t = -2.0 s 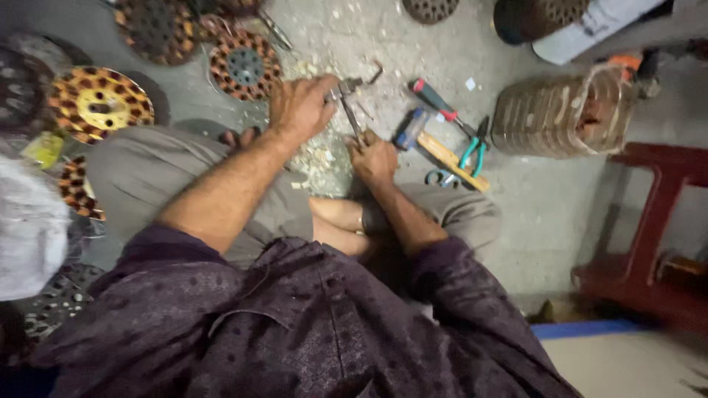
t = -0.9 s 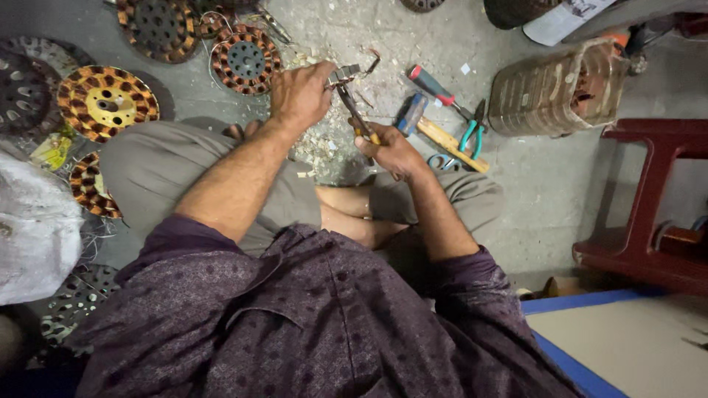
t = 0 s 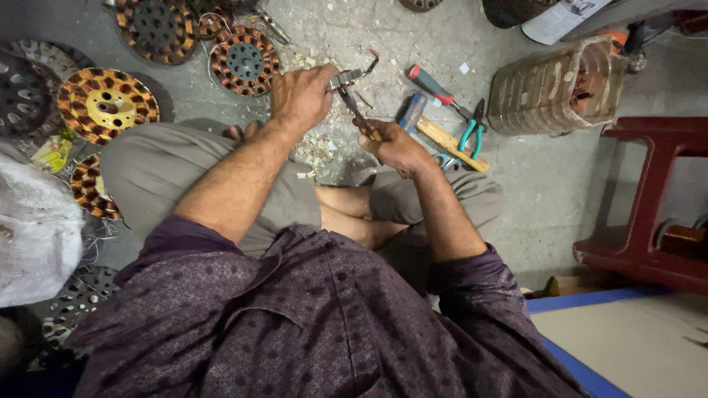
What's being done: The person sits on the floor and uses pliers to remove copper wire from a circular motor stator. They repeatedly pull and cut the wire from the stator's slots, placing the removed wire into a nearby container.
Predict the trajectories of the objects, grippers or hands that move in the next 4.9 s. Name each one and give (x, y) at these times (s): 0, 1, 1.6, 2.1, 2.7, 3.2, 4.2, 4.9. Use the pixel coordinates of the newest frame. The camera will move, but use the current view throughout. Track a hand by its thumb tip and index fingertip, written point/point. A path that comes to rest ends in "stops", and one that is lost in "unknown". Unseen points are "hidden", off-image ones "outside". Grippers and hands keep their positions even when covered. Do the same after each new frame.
gray motor stator with inner copper coils: (340, 78) (343, 71) (334, 73) (309, 49) (299, 42) (292, 32) (330, 52) (346, 78)
yellow-handled pliers: (361, 118) (361, 114) (356, 115) (349, 143) stops
teal-handled needle-nose pliers: (473, 125) (473, 125) (473, 125) (473, 125) (473, 125) (475, 125) (388, 128) (371, 153)
left hand: (327, 95)/(333, 73) (331, 90)/(333, 75) (326, 86)/(327, 64) (318, 49)/(301, 28) (298, 28)/(298, 22) (298, 29)/(294, 24) (334, 60)/(327, 36) (339, 76)/(347, 61)
right hand: (353, 137)/(350, 118) (346, 120)/(366, 125) (344, 123)/(353, 129) (340, 153)/(347, 140) (417, 122)/(425, 117) (452, 126)/(482, 130) (383, 138)/(371, 143) (385, 154)/(375, 184)

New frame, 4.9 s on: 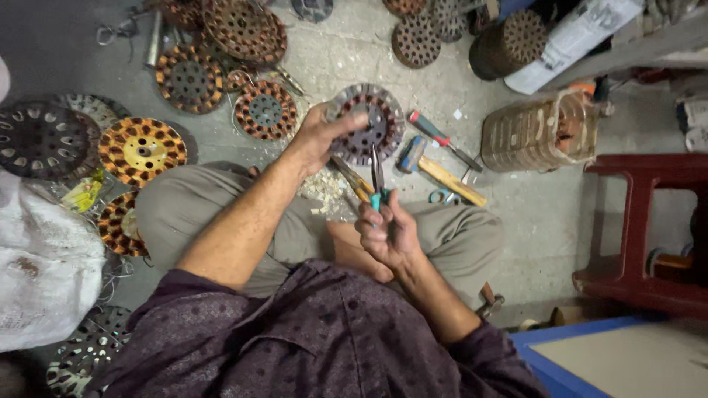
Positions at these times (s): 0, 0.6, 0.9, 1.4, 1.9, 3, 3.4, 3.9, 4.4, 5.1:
gray motor stator with inner copper coils: (365, 124) (352, 110) (356, 115) (362, 116) (347, 107) (367, 120) (347, 108) (352, 112) (357, 118) (362, 123)
teal-handled needle-nose pliers: (378, 190) (387, 185) (390, 183) (378, 185) (378, 192) (383, 192) (370, 192) (394, 175) (394, 178) (383, 185)
left hand: (361, 123)/(364, 110) (356, 115)/(335, 98) (360, 119)/(348, 102) (367, 122)/(365, 103) (350, 111)/(344, 99) (366, 127)/(368, 111) (352, 110)/(346, 100) (357, 114)/(352, 100) (362, 121)/(357, 106) (368, 128)/(365, 112)
right hand: (399, 190)/(390, 218) (388, 196)/(375, 205) (393, 189)/(380, 202) (397, 183)/(386, 211) (379, 199)/(364, 207) (404, 184)/(393, 219) (372, 198)/(359, 211) (393, 186)/(384, 187) (395, 185)/(388, 189) (393, 179)/(390, 206)

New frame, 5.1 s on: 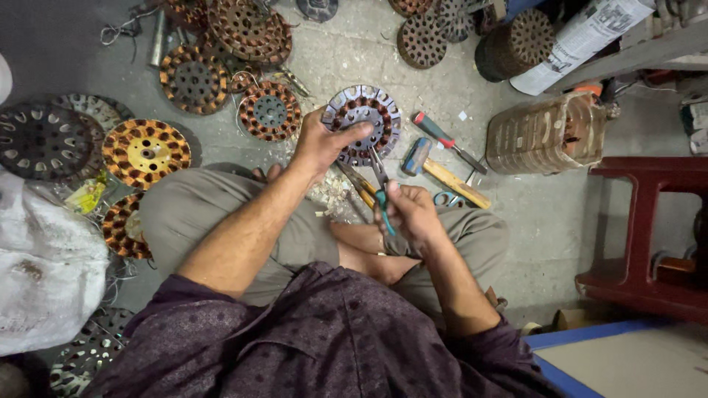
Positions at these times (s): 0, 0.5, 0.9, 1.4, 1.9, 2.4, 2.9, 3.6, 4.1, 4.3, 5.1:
gray motor stator with inner copper coils: (362, 125) (357, 118) (351, 113) (361, 123) (363, 126) (369, 137) (368, 141) (382, 155) (370, 136) (361, 132) (370, 140)
teal-handled needle-nose pliers: (383, 188) (368, 179) (395, 184) (392, 184) (381, 193) (380, 202) (380, 202) (382, 226) (383, 194) (387, 206) (398, 197)
left hand: (368, 130)/(365, 114) (355, 113)/(355, 105) (356, 119)/(349, 101) (365, 128)/(360, 115) (365, 132)/(364, 116) (370, 145)/(368, 127) (372, 148)/(371, 130) (379, 171)/(385, 145) (369, 141)/(361, 119) (368, 135)/(355, 113) (377, 145)/(363, 121)
right hand: (393, 182)/(390, 209) (377, 183)/(369, 206) (395, 194)/(385, 196) (398, 186)/(388, 201) (398, 190)/(394, 218) (401, 199)/(393, 226) (387, 201)/(379, 224) (392, 225)/(383, 260) (384, 196)/(370, 212) (389, 215)/(378, 222) (397, 203)/(388, 211)

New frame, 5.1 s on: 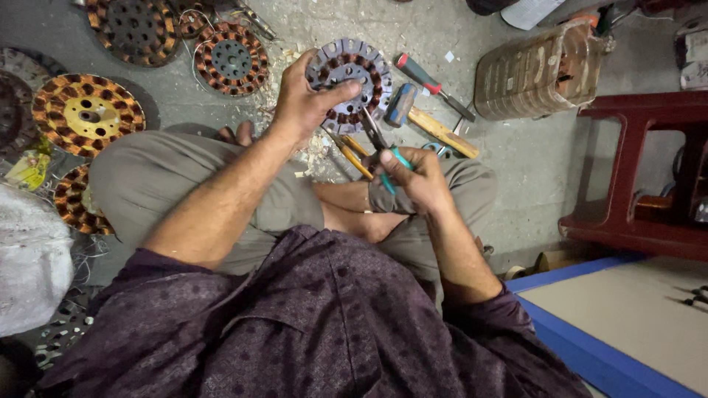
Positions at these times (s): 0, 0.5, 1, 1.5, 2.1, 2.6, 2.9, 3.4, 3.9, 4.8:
gray motor stator with inner copper coils: (348, 85) (355, 78) (332, 67) (344, 74) (348, 81) (343, 73) (343, 74) (347, 81) (341, 69) (335, 68)
teal-handled needle-nose pliers: (383, 149) (368, 153) (378, 147) (369, 149) (377, 164) (364, 166) (364, 158) (366, 154) (352, 145) (374, 138)
left hand: (357, 91)/(340, 62) (345, 74)/(335, 50) (335, 64)/(326, 47) (347, 75)/(342, 56) (352, 79)/(348, 59) (342, 70)/(333, 56) (343, 70)/(338, 53) (349, 80)/(344, 64) (339, 65)/(329, 55) (335, 61)/(328, 46)
right hand: (382, 156)/(373, 165) (389, 149)/(380, 183) (380, 156)/(368, 162) (384, 149)/(382, 176) (401, 172)/(392, 190) (384, 169)/(362, 190) (381, 164)/(360, 181) (391, 146)/(374, 174) (360, 146)/(354, 167) (370, 144)/(358, 146)

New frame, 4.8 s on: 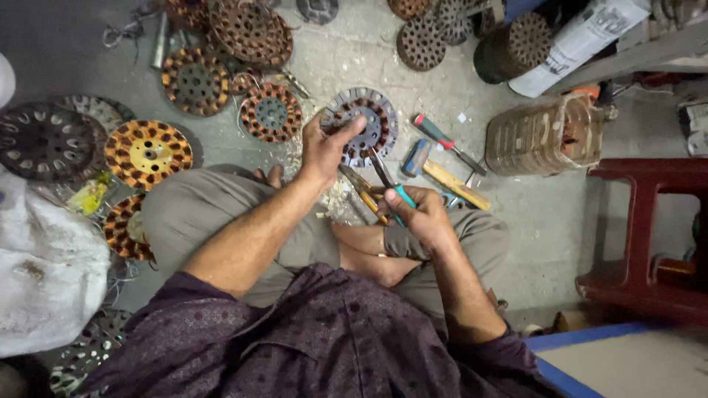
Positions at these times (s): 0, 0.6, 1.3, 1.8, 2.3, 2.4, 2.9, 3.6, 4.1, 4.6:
gray motor stator with inner copper coils: (360, 126) (356, 119) (368, 131) (365, 134) (347, 114) (348, 115) (357, 125) (366, 130) (359, 124) (360, 122)
teal-handled needle-nose pliers: (391, 188) (375, 200) (378, 197) (369, 196) (388, 190) (390, 187) (390, 186) (379, 193) (376, 197) (370, 183)
left hand: (360, 121)/(354, 108) (354, 113)/(336, 100) (366, 127)/(365, 117) (367, 129)/(358, 116) (347, 106)/(334, 93) (349, 107)/(333, 95) (362, 120)/(351, 106) (367, 126)/(361, 111) (361, 118)/(353, 105) (362, 117)/(345, 102)
right hand: (387, 193)/(376, 194) (385, 210)/(369, 220) (400, 188)/(383, 218) (370, 198)/(366, 220) (384, 202)/(373, 193) (390, 200)/(377, 193) (388, 191)/(379, 199) (392, 195)/(388, 218) (395, 193)/(373, 211) (372, 190)/(373, 211)

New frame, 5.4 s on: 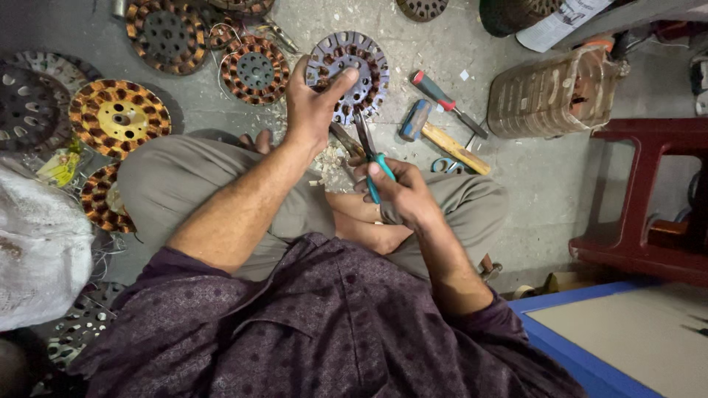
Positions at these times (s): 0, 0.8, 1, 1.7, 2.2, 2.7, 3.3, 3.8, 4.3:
gray motor stator with inner copper coils: (347, 76) (345, 75) (349, 79) (356, 84) (359, 85) (359, 71) (343, 73) (348, 77) (352, 85)
teal-handled needle-nose pliers: (372, 157) (390, 155) (389, 154) (377, 159) (377, 165) (365, 146) (383, 150) (381, 147) (373, 150)
left hand: (352, 74)/(335, 55) (350, 71)/(314, 46) (355, 77)/(327, 53) (360, 80)/(347, 51) (360, 83)/(337, 54) (358, 77)/(343, 50) (346, 65)/(316, 49) (353, 70)/(334, 55) (357, 75)/(345, 63)
right hand: (371, 168)/(356, 169) (388, 167)/(375, 158) (386, 162)/(373, 158) (387, 175)/(364, 180) (394, 156)/(372, 178) (373, 150)/(365, 172) (381, 164)/(368, 158) (379, 152)/(367, 155) (378, 152)/(371, 176)

